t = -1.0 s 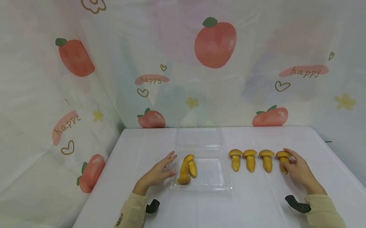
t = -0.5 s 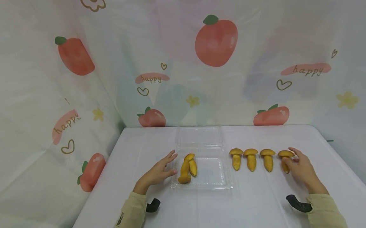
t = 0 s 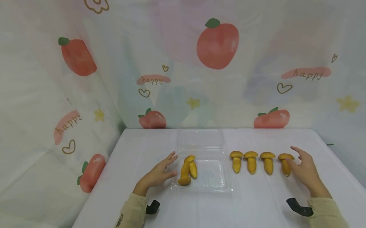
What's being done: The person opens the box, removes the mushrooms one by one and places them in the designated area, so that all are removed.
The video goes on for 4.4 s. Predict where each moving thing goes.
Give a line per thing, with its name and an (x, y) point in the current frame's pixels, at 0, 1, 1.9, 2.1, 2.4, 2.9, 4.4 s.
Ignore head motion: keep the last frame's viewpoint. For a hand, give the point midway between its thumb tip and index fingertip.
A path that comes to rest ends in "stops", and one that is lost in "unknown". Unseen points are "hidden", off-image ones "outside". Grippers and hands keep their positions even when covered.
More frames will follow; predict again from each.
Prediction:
right hand: (294, 151) (264, 150) (244, 155) (239, 157) (233, 160) (219, 163) (197, 166)

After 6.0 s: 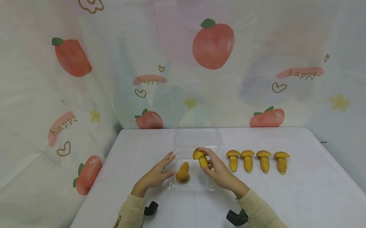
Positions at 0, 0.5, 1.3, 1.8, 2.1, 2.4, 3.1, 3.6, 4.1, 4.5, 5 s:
yellow mushroom: (202, 158) (210, 157) (230, 154) (245, 148) (262, 143) (271, 141) (282, 144) (291, 148) (294, 151) (296, 153) (301, 157)
right hand: (206, 158) (214, 158) (235, 154) (251, 150) (267, 145) (276, 142) (286, 142) (295, 146) (299, 149) (302, 150) (309, 154)

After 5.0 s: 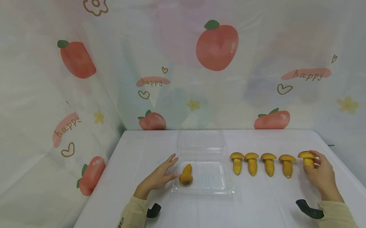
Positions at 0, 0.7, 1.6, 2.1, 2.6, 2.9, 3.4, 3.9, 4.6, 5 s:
right hand: (315, 157) (314, 161) (314, 161) (313, 160) (319, 158) (317, 154) (309, 148) (294, 146) (267, 150) (256, 153)

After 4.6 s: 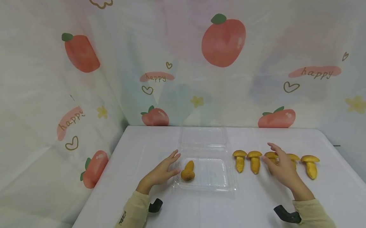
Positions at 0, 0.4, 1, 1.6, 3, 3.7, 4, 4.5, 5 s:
yellow mushroom with brownish cap: (188, 172) (188, 172) (188, 172) (188, 172) (188, 173) (194, 172) (196, 173) (200, 164) (209, 163)
right hand: (271, 149) (259, 152) (239, 159) (210, 165) (193, 173) (199, 173) (201, 174) (202, 161) (210, 159)

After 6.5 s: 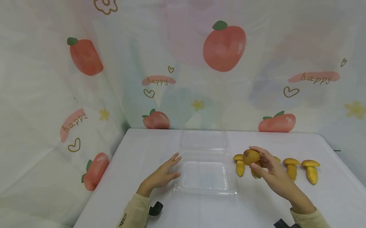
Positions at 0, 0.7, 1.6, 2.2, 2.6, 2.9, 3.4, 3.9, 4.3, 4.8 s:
yellow mushroom with brownish cap: (252, 158) (277, 160) (291, 164) (296, 168) (302, 167) (306, 168) (316, 166) (326, 166) (332, 167) (333, 168)
right hand: (255, 155) (281, 157) (294, 158) (298, 162) (305, 159) (308, 160) (318, 158) (329, 157) (337, 157) (341, 159)

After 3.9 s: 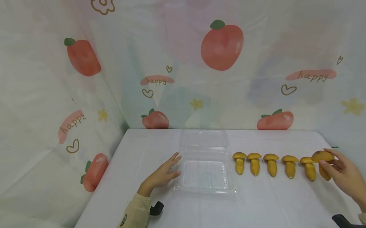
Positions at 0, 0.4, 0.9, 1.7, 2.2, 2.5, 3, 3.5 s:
right hand: (327, 154) (335, 154) (339, 155) (337, 158) (337, 159) (337, 160) (339, 160) (343, 157)

